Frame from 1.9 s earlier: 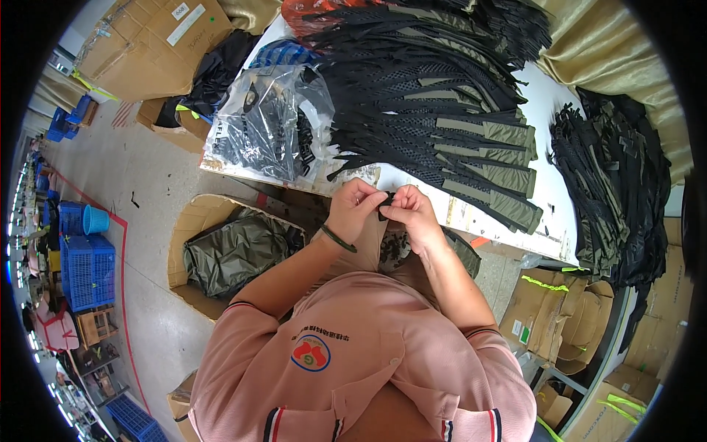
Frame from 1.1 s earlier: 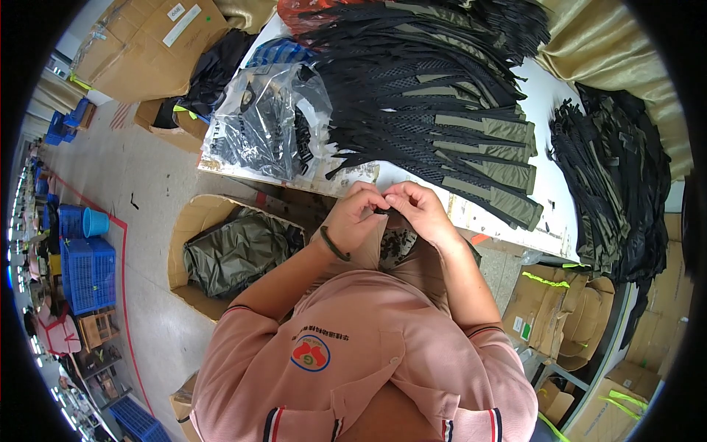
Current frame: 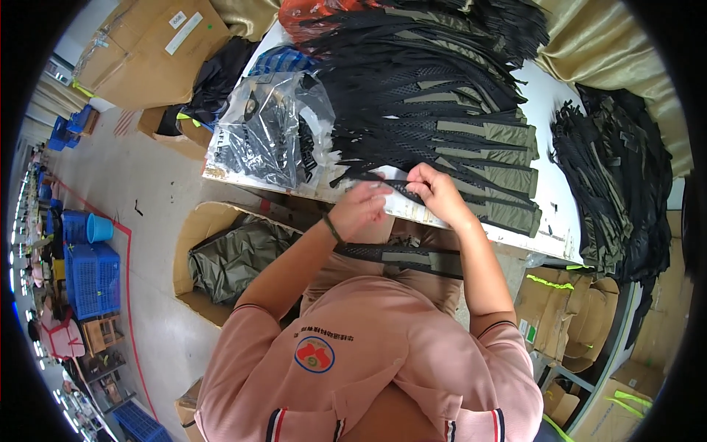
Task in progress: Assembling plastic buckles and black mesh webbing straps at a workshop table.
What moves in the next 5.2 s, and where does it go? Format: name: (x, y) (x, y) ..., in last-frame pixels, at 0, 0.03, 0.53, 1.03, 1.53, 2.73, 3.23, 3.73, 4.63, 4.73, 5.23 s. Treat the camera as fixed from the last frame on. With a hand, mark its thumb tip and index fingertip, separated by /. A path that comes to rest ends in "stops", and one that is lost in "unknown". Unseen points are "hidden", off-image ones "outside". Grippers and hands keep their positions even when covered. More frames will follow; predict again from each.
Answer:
black mesh and olive strap: (468, 206) (470, 207) (469, 216) (462, 221) (461, 225) (466, 240) (464, 240) (463, 248) (454, 255) (454, 256) (421, 245)
black plastic buckle: hidden hidden hidden hidden (308, 152) (380, 186) (383, 187) (384, 191) (392, 208) stops
left hand: (380, 203)/(383, 196) (384, 194)/(388, 187) (366, 190)/(362, 187) (364, 190)/(366, 184) (315, 160)/(311, 148) (375, 196)/(374, 186) (377, 199)/(380, 191) (374, 199)/(374, 195) (388, 202)/(384, 202) (390, 207)/(387, 206) (396, 223)/(393, 215)
right hand: (413, 187)/(417, 182) (413, 189)/(415, 186) (413, 192)/(415, 181) (382, 193)/(382, 193) (371, 192)/(372, 187) (386, 189)/(382, 191) (389, 187)/(388, 191) (391, 196)/(388, 191) (393, 217)/(404, 208) (394, 217)/(405, 208) (402, 204)/(398, 202)

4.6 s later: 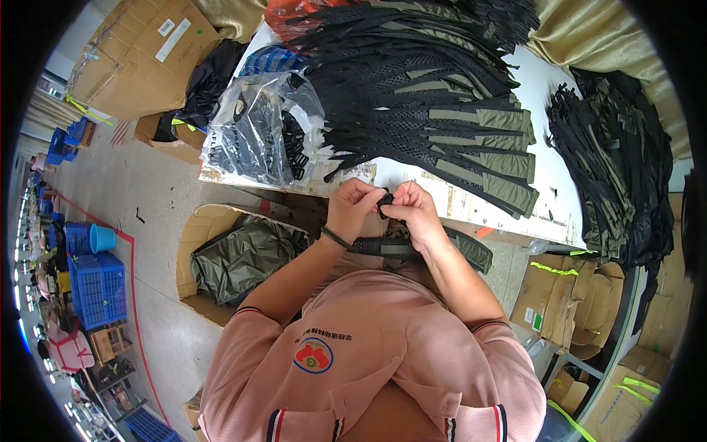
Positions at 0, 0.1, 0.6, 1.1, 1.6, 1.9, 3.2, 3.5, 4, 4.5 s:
black mesh and olive strap: (453, 244) (453, 245) (419, 235) (393, 249) stops
black mesh and olive strap: (458, 175) (458, 175) (458, 175) (467, 180) (473, 183) (470, 199) (456, 201) (457, 197) (458, 198) (465, 203)
black plastic buckle: hidden hidden hidden hidden hidden hidden (306, 133) (304, 133) (352, 168) (375, 180)
left hand: (380, 194)/(377, 194) (383, 199)/(380, 198) (390, 215)/(387, 207) (334, 219)/(325, 207) (380, 157)/(386, 147) (372, 173)/(368, 168) (318, 162)/(315, 149) (314, 149)/(308, 141) (351, 170)/(354, 162) (366, 181)/(373, 166)
right hand: (386, 209)/(397, 199) (388, 209)/(398, 199) (395, 195)/(390, 193) (429, 155)/(432, 144) (435, 167)/(438, 162) (440, 186)/(441, 181) (381, 180)/(382, 174) (382, 175)/(384, 174) (379, 174)/(376, 174) (388, 182)/(381, 184)

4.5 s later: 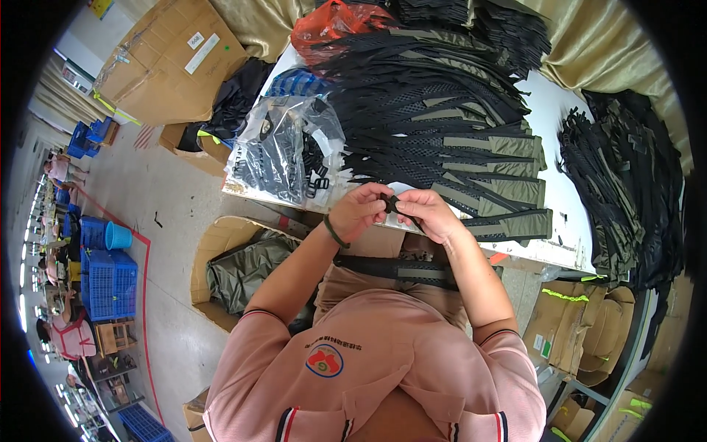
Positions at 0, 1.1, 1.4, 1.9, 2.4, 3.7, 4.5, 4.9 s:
black mesh and olive strap: (473, 227) (478, 226) (478, 228) (470, 223) (480, 229) (477, 227) (403, 273) (403, 273)
black plastic buckle: (390, 203) (394, 211) (396, 214) (390, 208) (404, 204) (416, 215) hidden hidden
left hand: (381, 204)/(389, 190) (387, 203)/(395, 197) (388, 210)/(399, 204) (385, 206)/(394, 197) (399, 201)/(405, 198) (413, 228)/(411, 219) (351, 229)/(347, 217) (377, 184)/(377, 175)
right hand: (402, 205)/(395, 207) (403, 218)/(401, 217) (405, 219)/(404, 215) (398, 216)/(397, 214) (413, 213)/(411, 208) (425, 213)/(424, 204) (412, 173)/(417, 166) (419, 199)/(421, 194)

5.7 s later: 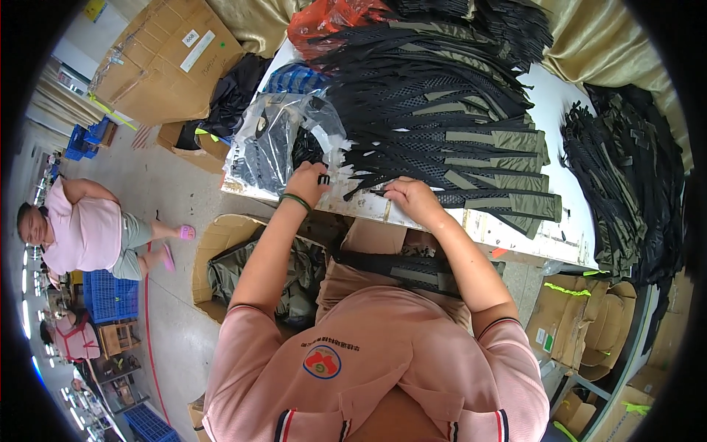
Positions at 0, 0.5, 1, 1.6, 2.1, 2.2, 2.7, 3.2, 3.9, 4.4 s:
black mesh and olive strap: (473, 200) (473, 203) (478, 211) (498, 216) (515, 238) (512, 243) (501, 241) (500, 245) (494, 244) (504, 241)
black plastic buckle: (324, 179) (335, 180) (370, 205) (446, 222) (432, 205) (432, 205) (425, 210) (425, 217) (423, 215) (416, 206)
left hand: (326, 188)/(322, 173) (348, 184)/(344, 180) (382, 206)/(380, 202) (446, 233)/(445, 215) (441, 216)/(435, 207) (437, 216)/(432, 206) (418, 209)/(427, 199) (419, 209)/(431, 200) (417, 211)/(431, 201) (407, 202)/(417, 198)
right hand: (390, 195)/(389, 193) (386, 193)/(384, 191) (401, 183)/(400, 179) (433, 158)/(430, 157) (454, 192)/(452, 192) (453, 195)/(450, 197) (438, 215)/(434, 218) (434, 224)/(430, 224) (432, 223)/(432, 219) (425, 221)/(423, 215)

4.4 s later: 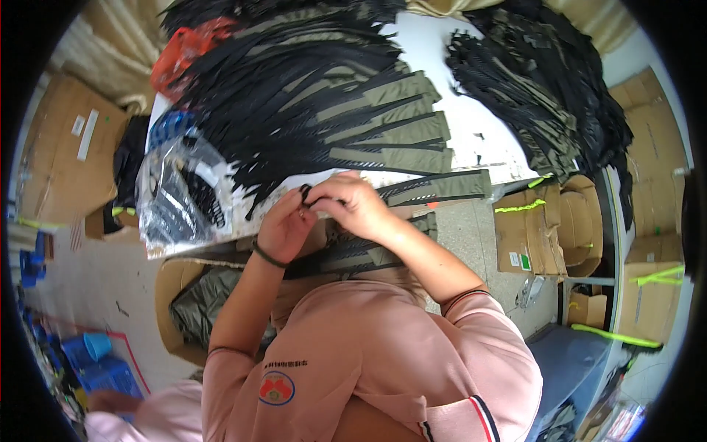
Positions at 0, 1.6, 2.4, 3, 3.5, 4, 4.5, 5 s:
black mesh and olive strap: (411, 191) (450, 197) (371, 247) (353, 261) (361, 247) (373, 244) (379, 259) (376, 252)
black plastic buckle: (306, 196) (374, 198) (276, 258) hidden hidden hidden hidden hidden
bundle of black and olive buckled straps: (517, 102) (517, 102) (525, 100) (520, 110) (517, 124) (513, 128) (496, 132) (496, 135)
left hand: (298, 196)/(305, 187) (379, 209)/(382, 200) (262, 252)/(271, 254) (246, 231)/(262, 226) (256, 236)/(276, 228) (283, 238)/(295, 229) (273, 243)/(283, 237) (292, 234)/(300, 234)
right hand: (319, 207)/(314, 202) (383, 185)/(379, 185) (527, 90)/(543, 86) (521, 90)/(534, 95) (516, 104)/(529, 113) (520, 107)/(532, 123) (528, 96)/(548, 101) (515, 103)/(521, 115)

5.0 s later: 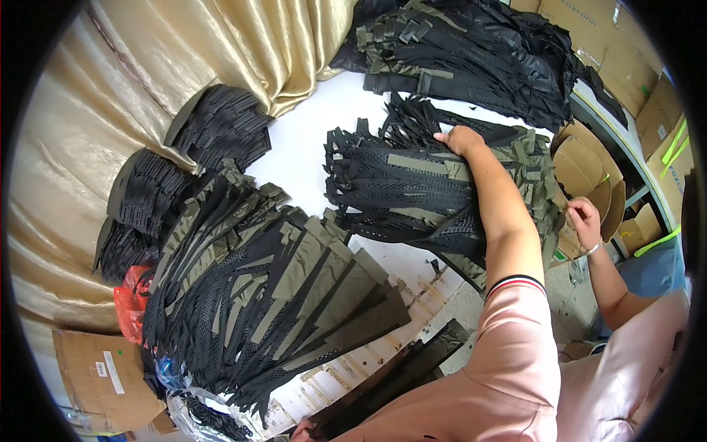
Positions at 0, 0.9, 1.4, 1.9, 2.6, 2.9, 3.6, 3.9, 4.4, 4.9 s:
black mesh and olive strap: (398, 372) (400, 378) (395, 373) (375, 387) (371, 388) (371, 388) (371, 388) (391, 361) hidden hidden
left hand: (303, 428)/(312, 417) (304, 429)/(313, 425) (309, 438)/(316, 435) outside (259, 398)/(255, 385) (267, 405)/(262, 403) (304, 432)/(300, 423) (344, 435)/(329, 417) (210, 426)/(185, 419) (294, 428)/(289, 422)
right hand: (436, 138)/(452, 140) (450, 133)/(469, 133) (422, 152)/(434, 133) (340, 392)/(338, 389) (296, 380)/(293, 376) (320, 368)/(319, 364) (289, 399)/(288, 393) (294, 431)/(277, 426) (234, 399)/(213, 391) (415, 221)/(427, 182)

